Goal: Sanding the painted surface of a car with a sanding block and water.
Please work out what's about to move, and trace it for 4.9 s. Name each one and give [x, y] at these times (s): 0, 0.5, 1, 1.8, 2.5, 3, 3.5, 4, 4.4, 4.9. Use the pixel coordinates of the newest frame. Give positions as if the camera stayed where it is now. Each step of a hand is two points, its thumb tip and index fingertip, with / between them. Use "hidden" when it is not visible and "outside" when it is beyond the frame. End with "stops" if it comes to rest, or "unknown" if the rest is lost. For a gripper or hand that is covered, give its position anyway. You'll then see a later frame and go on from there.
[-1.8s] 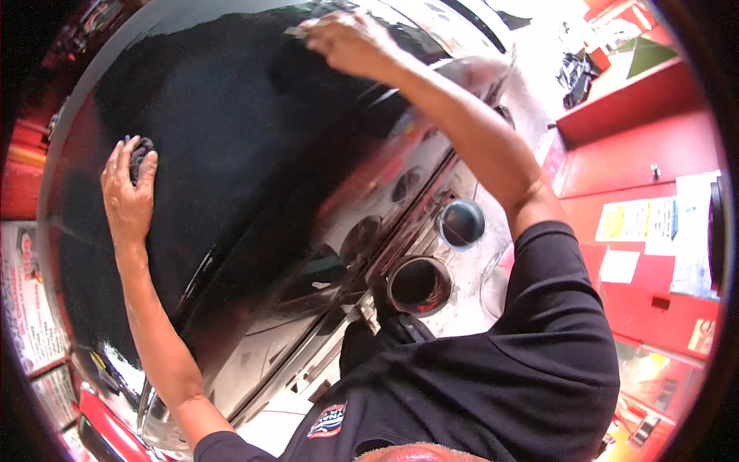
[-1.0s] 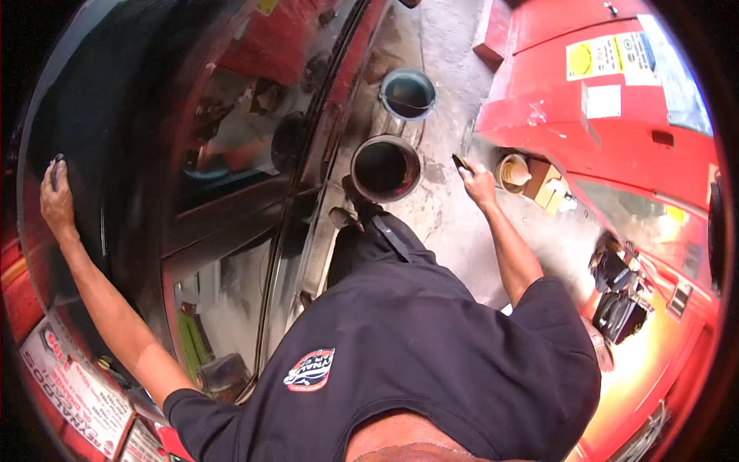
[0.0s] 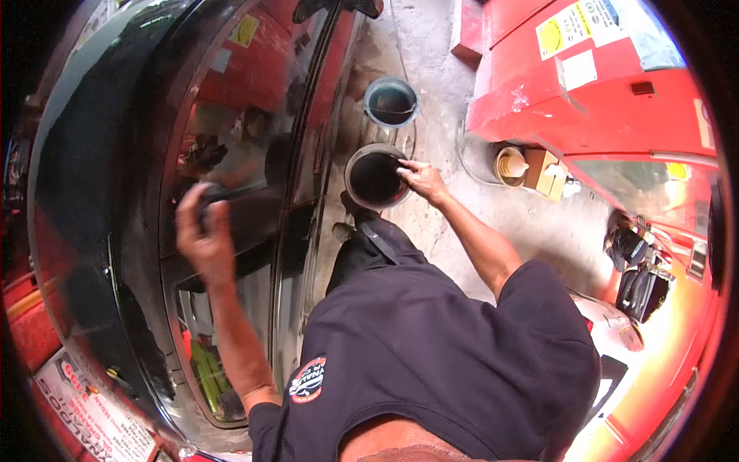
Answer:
yellow sanding block with dark sandpaper: [398, 164] [390, 165] [402, 153] [392, 149] [409, 159] [411, 158] [374, 141] [402, 163] [395, 164] [370, 141]
dark purple-gray rag: [210, 203] [369, 182] [386, 165] hidden hidden hidden hidden hidden hidden hidden
left hand: [216, 200]/[204, 187] [372, 162]/[369, 157] [296, 204]/[292, 190] [303, 317]/[293, 309] [120, 229]/[101, 220] [147, 202]/[113, 202] [148, 197]/[116, 199] [135, 213]/[109, 211] [129, 229]/[109, 226] [146, 211]/[113, 211]
right hand: [397, 171]/[398, 163] [397, 156]/[383, 155] [404, 144]/[396, 145] [392, 151]/[394, 145] [405, 163]/[408, 159] [410, 163]/[411, 161] [376, 144]/[378, 144] [398, 168]/[403, 161] [395, 170]/[400, 164] [369, 147]/[367, 141]

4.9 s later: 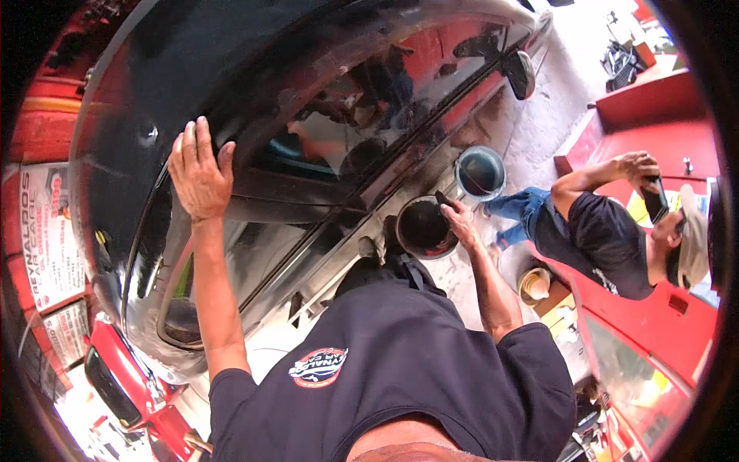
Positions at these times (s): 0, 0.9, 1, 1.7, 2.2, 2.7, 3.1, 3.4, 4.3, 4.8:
yellow sanding block with dark sandpaper: [445, 202] [389, 39] [350, 33] [297, 43] [299, 43] [294, 34] [368, 2] [250, 81] [227, 105] [226, 128]
left hand: [231, 142]/[201, 119] [239, 173]/[200, 145] [214, 181]/[186, 155] [191, 152]/[174, 131] [186, 153]/[173, 132] [190, 155]/[176, 132] [200, 158]/[195, 134] [193, 167]/[188, 146] [193, 165]/[186, 143] [195, 164]/[187, 138]
right hand: [441, 207]/[443, 199] [377, 51]/[385, 27] [343, 50]/[350, 28] [299, 66]/[303, 44] [296, 68]/[299, 46] [297, 57]/[302, 40] [359, 12]/outside [272, 83]/[268, 60] [258, 100]/[259, 79] [257, 119]/[254, 97]

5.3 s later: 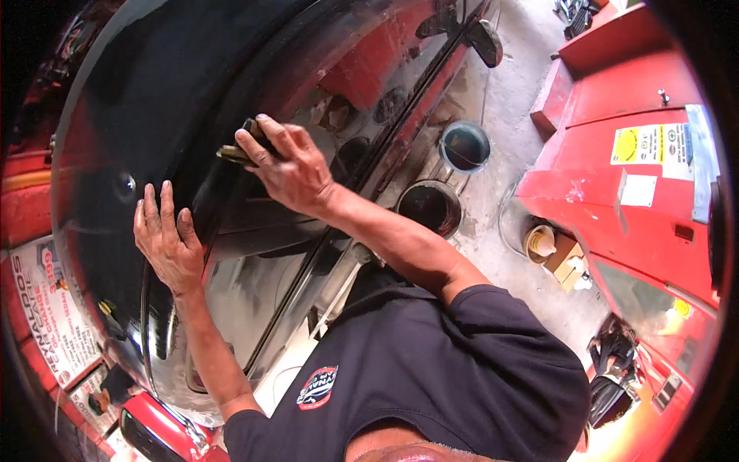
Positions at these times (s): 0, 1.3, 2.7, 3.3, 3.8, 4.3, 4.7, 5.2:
yellow sanding block with dark sandpaper: [245, 144] [254, 56] outside [239, 66] [210, 125] [193, 152] [338, 113] [443, 105]
right hand: [261, 142]/[253, 117] [269, 86]/[268, 67] [305, 19]/[308, 6] [271, 76]/[271, 55] [243, 116]/[241, 93] [230, 122]/[228, 111] outside [442, 113]/[445, 96]

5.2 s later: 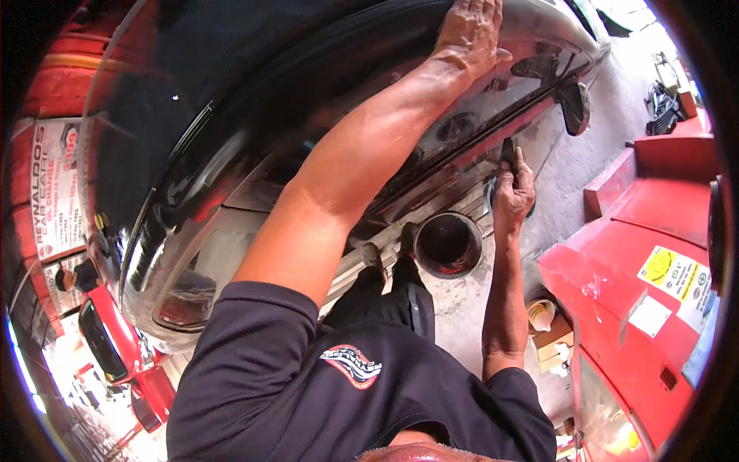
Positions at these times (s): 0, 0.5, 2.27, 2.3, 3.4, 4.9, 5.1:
yellow sanding block with dark sandpaper: [508, 156] [468, 118] hidden hidden [462, 262] [496, 114] [392, 34]
dark purple-gray rag: hidden hidden hidden hidden [453, 204] [261, 70] [244, 82]
left hand: [506, 53]/outside [317, 131]/[250, 77] [125, 177]/[119, 154] [129, 172]/[123, 150] [325, 233]/[308, 148] [272, 100]/[272, 67] [247, 91]/[254, 65]
right hand: [504, 163]/[514, 147] [467, 132]/[477, 109] [439, 254]/[446, 236] [438, 252]/[444, 235] [455, 279]/[467, 245] [480, 127]/[497, 96] [394, 72]/[412, 32]

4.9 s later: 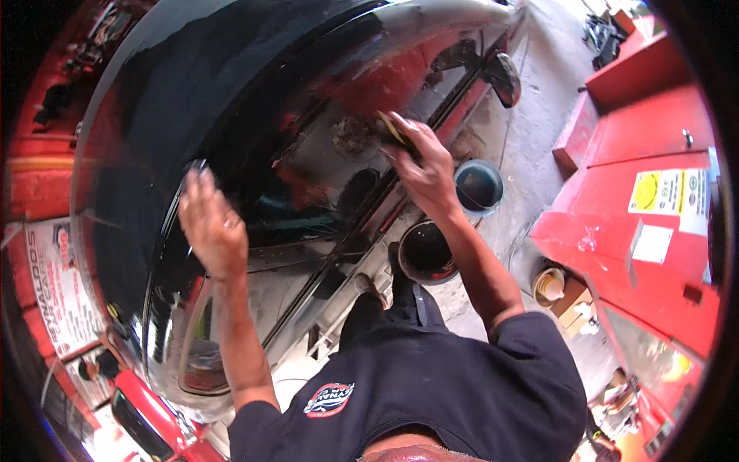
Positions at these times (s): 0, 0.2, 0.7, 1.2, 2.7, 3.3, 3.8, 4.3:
yellow sanding block with dark sandpaper: [396, 133] [281, 107] [392, 47] [439, 166] [370, 12] [259, 92] [226, 121] [236, 83]
dark purple-gray rag: [199, 171] [190, 184] [273, 69] [395, 13] [201, 190] stops
left hand: [214, 191]/[206, 166] [194, 190]/[192, 168] [313, 93]/[296, 64] [400, 35]/[401, 18] [223, 206]/[208, 186] stops
right hand: [385, 150]/[391, 116] [295, 137]/[294, 100] [387, 61]/[394, 39] [432, 171]/[439, 155] [357, 33]/[361, 16] [288, 103]/[282, 80] [260, 116]/[252, 97] [251, 82]/[259, 74]

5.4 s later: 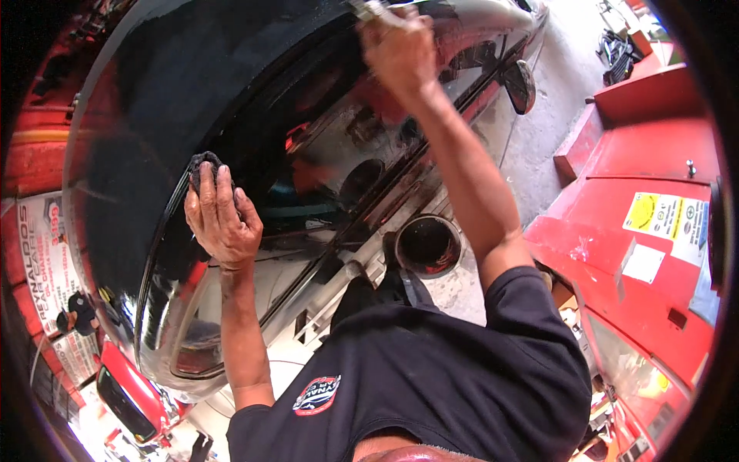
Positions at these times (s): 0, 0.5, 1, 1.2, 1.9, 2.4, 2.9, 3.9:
yellow sanding block with dark sandpaper: [372, 12] [373, 11] [404, 2] [244, 105] [380, 16] [388, 21] [405, 13] [318, 46]
left hand: [234, 188]/[222, 166] [215, 185]/[213, 161] [221, 185]/[217, 163] stops
right hand: [353, 31]/[359, 13] [362, 28]/[368, 16] [398, 16]/[405, 5] [275, 104]/[275, 85] [367, 24]/[369, 10] [379, 22]/[384, 9] [374, 27]/[380, 16] [326, 64]/[334, 48]

